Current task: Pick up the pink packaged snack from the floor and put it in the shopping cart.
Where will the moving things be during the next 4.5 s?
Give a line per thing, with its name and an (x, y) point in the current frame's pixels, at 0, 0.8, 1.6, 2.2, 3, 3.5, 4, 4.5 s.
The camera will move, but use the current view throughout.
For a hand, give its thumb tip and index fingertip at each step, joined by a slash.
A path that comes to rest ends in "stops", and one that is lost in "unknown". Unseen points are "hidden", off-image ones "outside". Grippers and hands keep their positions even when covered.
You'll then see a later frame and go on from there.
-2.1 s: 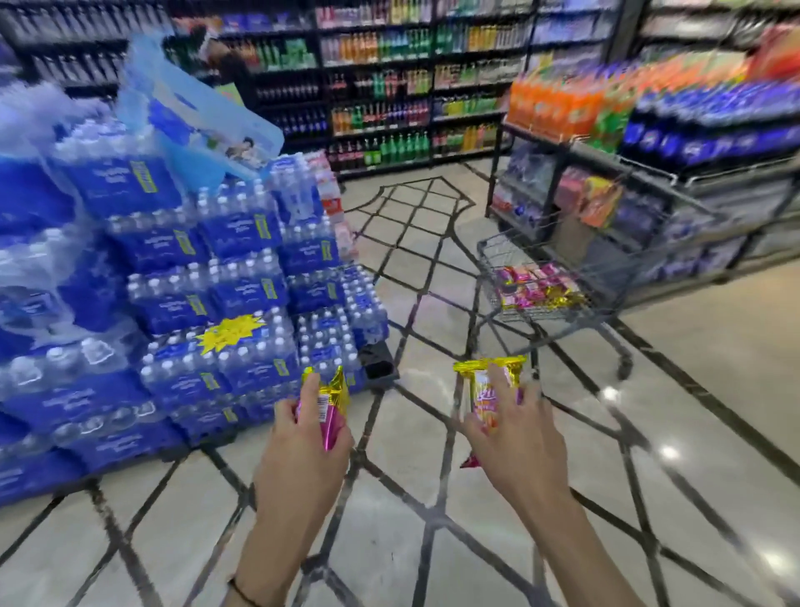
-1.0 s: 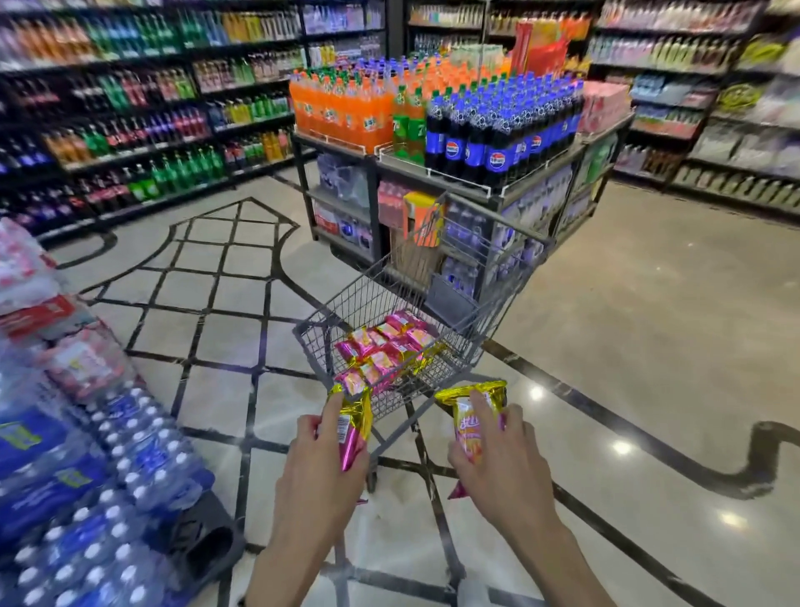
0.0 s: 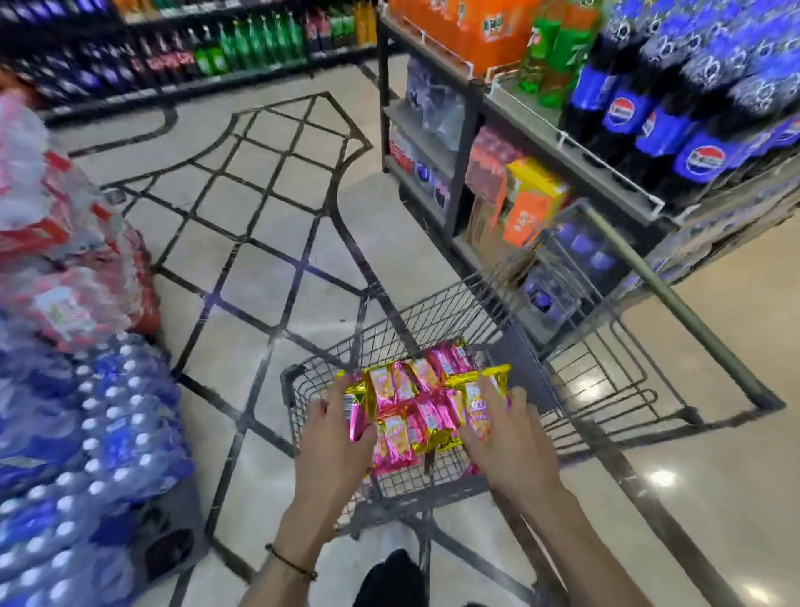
pink and gold snack packet: (356, 407) (359, 421) (358, 417) (356, 425) hidden hidden hidden hidden
pink and gold snack packet: (478, 407) (442, 392) (433, 385) (432, 393) hidden hidden hidden hidden
left hand: (371, 423)/(343, 374) (382, 416)/(354, 403) (377, 418)/(358, 410) (318, 378)/(303, 364) outside unknown
right hand: (464, 419)/(485, 374) (435, 399)/(438, 374) (434, 385)/(437, 367) (404, 345)/(398, 323) outside unknown

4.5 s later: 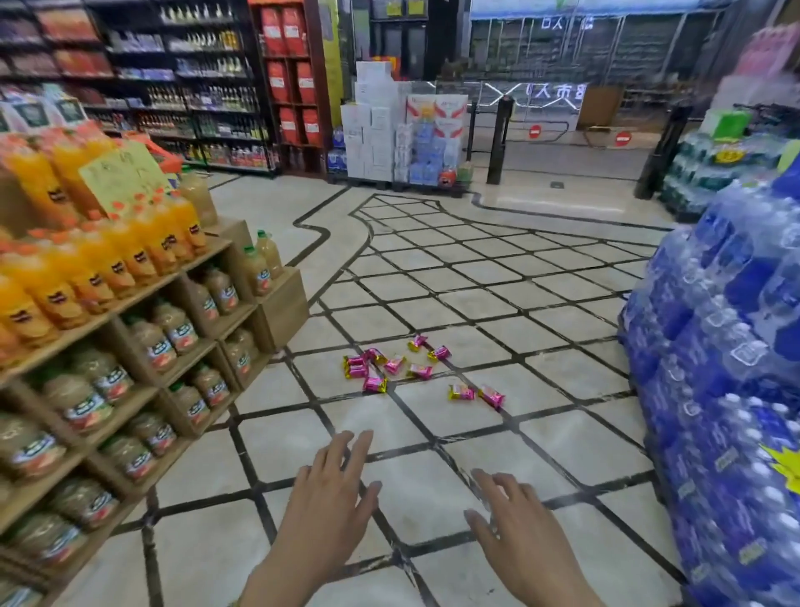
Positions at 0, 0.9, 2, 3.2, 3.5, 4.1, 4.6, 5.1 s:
pink and gold snack packet: (374, 384) (374, 384) (374, 384) (379, 380) (381, 359) (367, 273) (374, 215) (386, 188)
pink and gold snack packet: (420, 372) (420, 372) (420, 372) (415, 369) (411, 354) (405, 267) (409, 214) (430, 193)
left hand: (380, 480)/(370, 429) (371, 290)/(370, 274) (380, 284)/(380, 281) (380, 386)/(384, 370) (385, 357)/(381, 352) (372, 272)/(365, 264) (380, 214)/(371, 204) (393, 187)/(384, 178)
right hand: (466, 504)/(468, 465) (420, 285)/(424, 274) (409, 283)/(412, 280) (418, 373)/(412, 363) (409, 356)/(410, 346) (400, 266)/(405, 257) (404, 212)/(411, 203) (424, 192)/(433, 182)

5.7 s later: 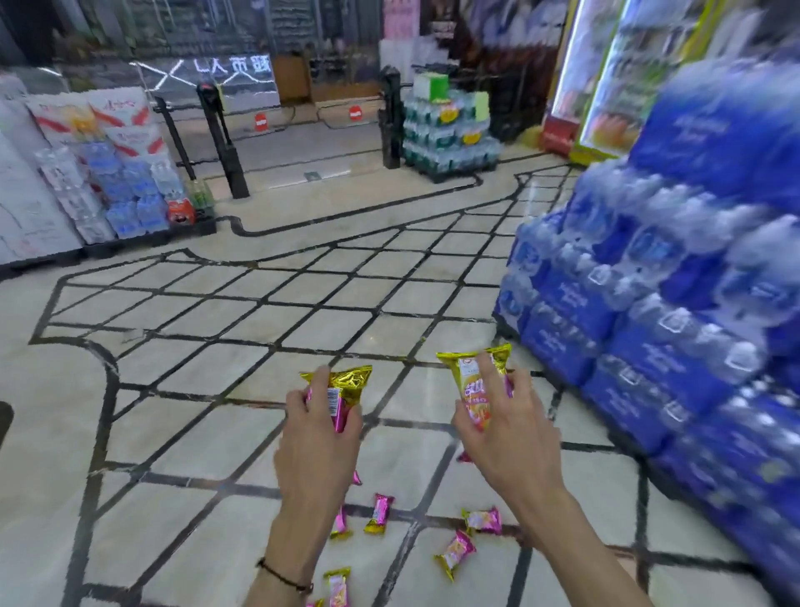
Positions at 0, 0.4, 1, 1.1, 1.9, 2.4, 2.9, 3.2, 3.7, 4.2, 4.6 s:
pink and gold snack packet: (338, 403) (626, 467) hidden hidden hidden hidden hidden hidden hidden outside outside
pink and gold snack packet: (476, 394) outside hidden hidden hidden hidden hidden hidden hidden hidden hidden
left hand: (355, 402)/(324, 365) (645, 474)/(621, 412) unknown
right hand: (460, 404)/(483, 354) outside unknown

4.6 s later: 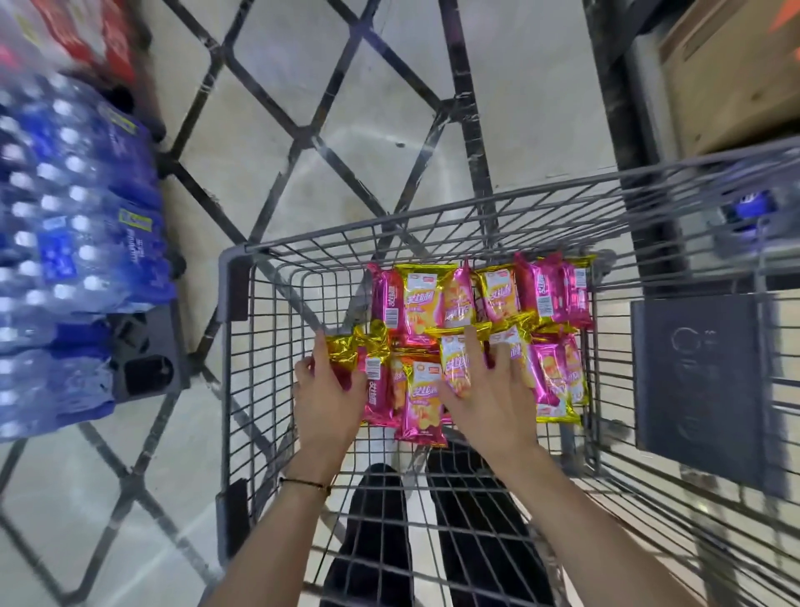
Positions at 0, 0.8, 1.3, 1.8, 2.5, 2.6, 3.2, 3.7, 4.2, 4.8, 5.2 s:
pink and gold snack packet: (339, 363) (247, 515) outside hidden hidden hidden hidden hidden hidden hidden hidden
pink and gold snack packet: (456, 368) (463, 395) (463, 395) hidden hidden hidden hidden hidden hidden hidden hidden
left hand: (358, 369)/(317, 331) (314, 429)/(299, 364) unknown
right hand: (440, 377)/(472, 327) (480, 433)/(522, 359) unknown

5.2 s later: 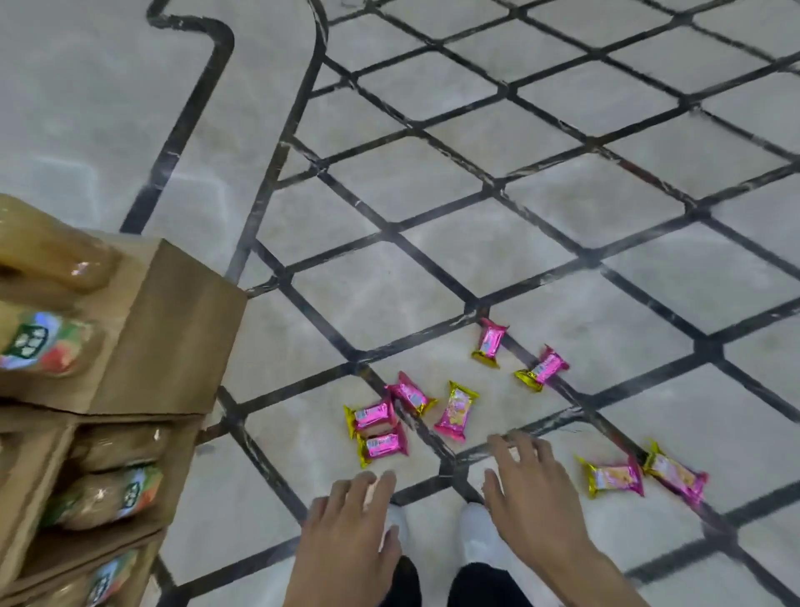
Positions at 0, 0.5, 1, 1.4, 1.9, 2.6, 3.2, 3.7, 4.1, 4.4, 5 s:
pink and gold snack packet: (382, 444) (382, 444) (388, 441) (391, 459) (410, 448) hidden hidden hidden hidden hidden hidden
pink and gold snack packet: (456, 411) (456, 411) (459, 408) (460, 429) (510, 440) hidden hidden hidden hidden hidden hidden
left hand: (395, 560)/(393, 491) (383, 473)/(391, 438) (381, 460)/(391, 427) (386, 482)/(390, 441) (417, 475)/(411, 407) unknown
right hand: (491, 493)/(491, 455) (452, 431)/(457, 411) (444, 415)/(451, 389) (444, 441)/(450, 406) (484, 469)/(495, 402) unknown

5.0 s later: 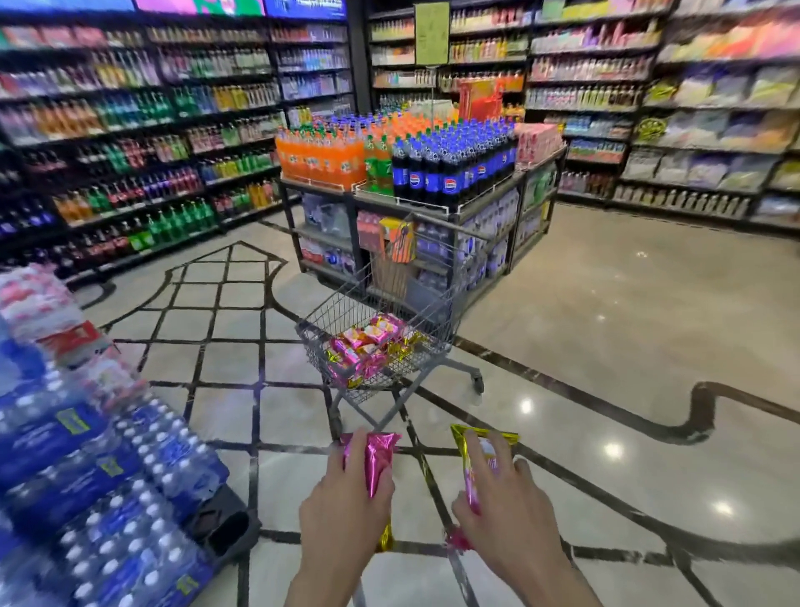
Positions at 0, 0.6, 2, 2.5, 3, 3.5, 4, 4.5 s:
pink and gold snack packet: (372, 471) (389, 318) (356, 306) (359, 337) (360, 339) (360, 339) hidden hidden
pink and gold snack packet: (478, 476) (442, 321) (379, 296) (380, 320) (381, 320) (381, 320) hidden hidden
left hand: (392, 460)/(365, 419) (397, 313)/(377, 294) (362, 299)/(345, 302) (365, 331)/(347, 332) (358, 315)/(344, 317) (341, 285)/(330, 283) (336, 267)/(324, 267) (366, 316)/(345, 324)
right hand: (458, 488)/(466, 426) (432, 322)/(433, 295) (378, 298)/(369, 288) (377, 323)/(369, 314) (376, 304)/(372, 296) (364, 257)/(362, 260) (341, 244)/(331, 245) (350, 295)/(332, 304)

